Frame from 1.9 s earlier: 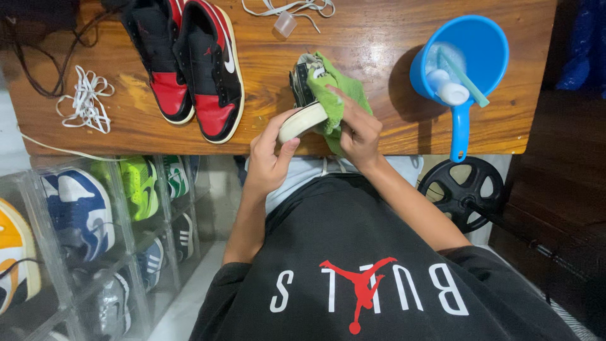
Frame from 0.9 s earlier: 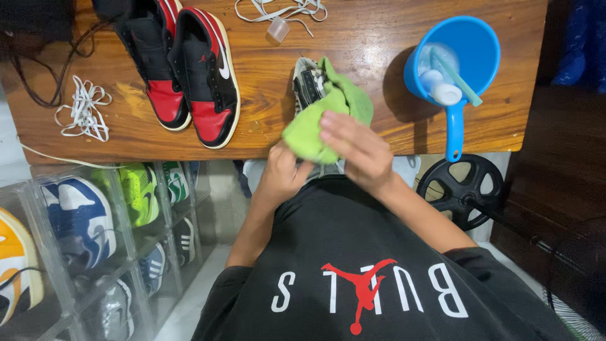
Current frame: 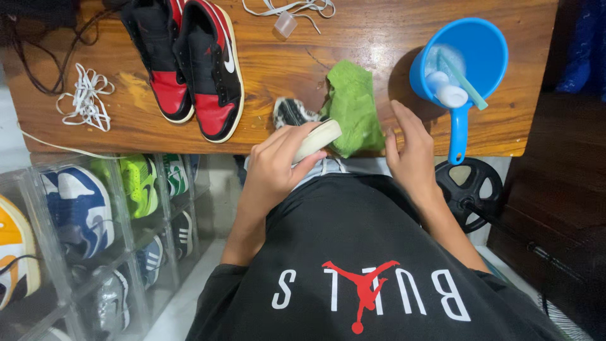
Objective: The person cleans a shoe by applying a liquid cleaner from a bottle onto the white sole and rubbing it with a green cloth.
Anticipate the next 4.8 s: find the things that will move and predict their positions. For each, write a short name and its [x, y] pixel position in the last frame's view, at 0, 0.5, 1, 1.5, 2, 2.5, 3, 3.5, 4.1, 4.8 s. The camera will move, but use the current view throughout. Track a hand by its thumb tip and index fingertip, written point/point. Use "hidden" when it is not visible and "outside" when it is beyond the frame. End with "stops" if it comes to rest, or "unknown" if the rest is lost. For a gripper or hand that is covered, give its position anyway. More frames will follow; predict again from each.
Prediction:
black and white checkered sneaker: [303, 125] [315, 132] [313, 127] [312, 126] [319, 123] [317, 120] [316, 120] [319, 123] [320, 125] [314, 120]
white shoe cleaner bottle: [447, 92] [447, 92] [447, 92] [442, 71] [456, 75] [495, 82] [514, 78] [513, 96] [436, 154] [428, 137]
left hand: [325, 155]/[315, 125] [325, 171]/[318, 140] [321, 162]/[315, 139] [317, 156]/[314, 133] [315, 151]/[310, 125] [309, 147]/[305, 123] [309, 148]/[300, 126] [318, 155]/[308, 132] [331, 165]/[327, 140] [332, 161]/[331, 143]
right hand: [390, 128]/[395, 102] [350, 151]/[348, 125] [447, 115]/[457, 85] [430, 85]/[446, 56] [444, 83]/[463, 60] [494, 80]/[517, 75] [536, 72]/[542, 68] [511, 89]/[514, 77] [411, 147]/[415, 131] [383, 142]/[387, 126]

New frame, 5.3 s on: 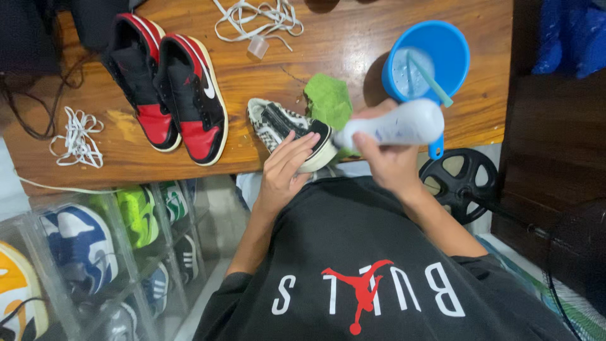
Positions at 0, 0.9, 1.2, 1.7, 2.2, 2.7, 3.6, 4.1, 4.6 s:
white shoe cleaner bottle: [394, 127] [387, 152] [376, 167] [372, 171] [370, 179] [374, 182] [396, 152] [383, 157] [383, 176]
right hand: [358, 136]/[361, 121] [349, 157]/[353, 141] [338, 162]/[341, 147] [336, 164]/[338, 149] [337, 170]/[334, 162] [342, 167]/[345, 151] [364, 157]/[370, 129] [355, 158]/[364, 138] [353, 172]/[362, 155]

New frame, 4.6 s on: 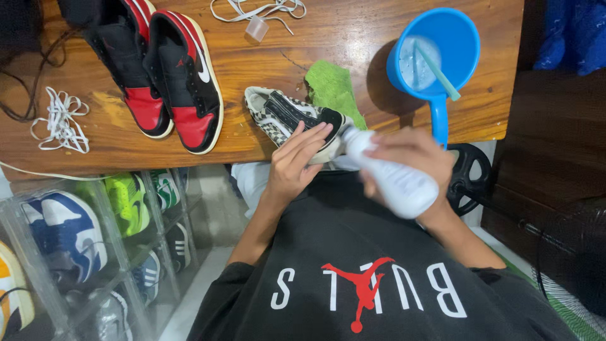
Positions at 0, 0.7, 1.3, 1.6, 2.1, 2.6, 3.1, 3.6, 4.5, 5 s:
white shoe cleaner bottle: [392, 174] [381, 180] [395, 174] [395, 163] [392, 162] [400, 158] [397, 158] [384, 178] [390, 173] [397, 160]
right hand: [360, 169]/[371, 151] [354, 180]/[361, 158] [362, 160]/[371, 150] [353, 160]/[364, 141] [353, 163]/[359, 149] [357, 152]/[369, 140] [353, 147]/[359, 139] [347, 147]/[358, 138] [358, 143]/[366, 134] [361, 138]/[369, 129]

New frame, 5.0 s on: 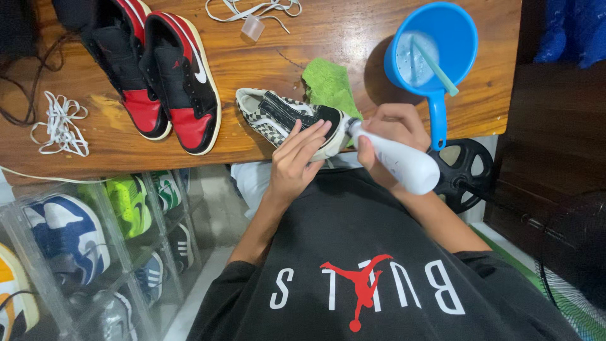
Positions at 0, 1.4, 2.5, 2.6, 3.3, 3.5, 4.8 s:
black and white checkered sneaker: [289, 117] [291, 123] [293, 121] [293, 120] [297, 124] [299, 124] [294, 132]
white shoe cleaner bottle: [396, 158] [405, 121] [406, 138] [400, 163] [413, 143] [410, 140] [388, 153]
left hand: [323, 155]/[323, 137] [318, 164]/[318, 153] [324, 160]/[320, 146] [324, 160]/[322, 147] [332, 155]/[334, 127] [338, 151]/[339, 124] [339, 143]/[339, 122]
right hand: [359, 136]/[367, 128] [366, 124]/[366, 119] [369, 122]/[374, 116] [358, 153]/[363, 146] [370, 130]/[377, 122] [375, 119]/[384, 110] [351, 141]/[356, 131]

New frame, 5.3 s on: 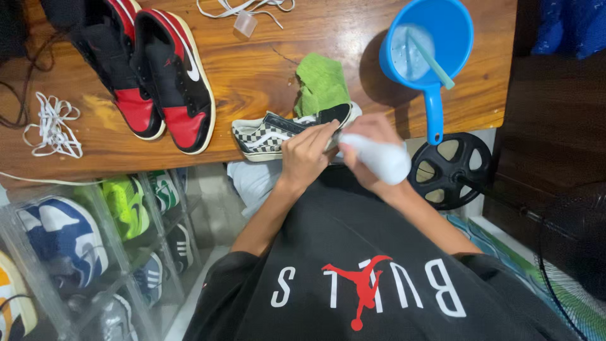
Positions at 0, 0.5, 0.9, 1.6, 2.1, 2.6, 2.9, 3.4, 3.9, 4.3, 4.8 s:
white shoe cleaner bottle: [377, 155] [378, 150] [384, 117] [385, 151] [382, 153] [388, 142] [389, 127] [375, 154] [367, 161] [394, 139] [407, 133]
right hand: [339, 142]/[344, 134] [341, 137]/[349, 128] [348, 118]/[358, 107] [345, 142]/[349, 136] [343, 141]/[346, 133] [355, 114]/[359, 105] [349, 121]/[355, 109] [335, 142]/[340, 133] [331, 149]/[337, 138] [357, 122]/[363, 114] [369, 121]/[372, 110]

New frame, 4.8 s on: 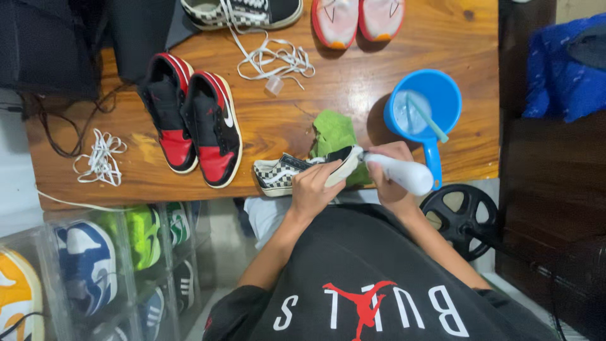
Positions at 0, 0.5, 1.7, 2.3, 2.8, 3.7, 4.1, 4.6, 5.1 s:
white shoe cleaner bottle: [401, 172] [393, 169] [399, 160] [394, 157] [394, 145] [370, 181] [388, 163] [385, 142] [376, 168]
left hand: [342, 178]/[339, 161] [342, 170]/[338, 154] [344, 162]/[339, 148] [342, 163]/[339, 148] [343, 165]/[338, 151] [342, 168]/[338, 150] [340, 165]/[337, 148] [342, 170]/[339, 154] [344, 168]/[335, 152]
right hand: [369, 161]/[372, 152] [362, 165]/[368, 152] [367, 150]/[374, 145] [362, 144]/[366, 141] [364, 135]/[368, 130] [338, 170]/[345, 160] [354, 150]/[354, 152] [354, 133]/[362, 131] [345, 161]/[350, 157]

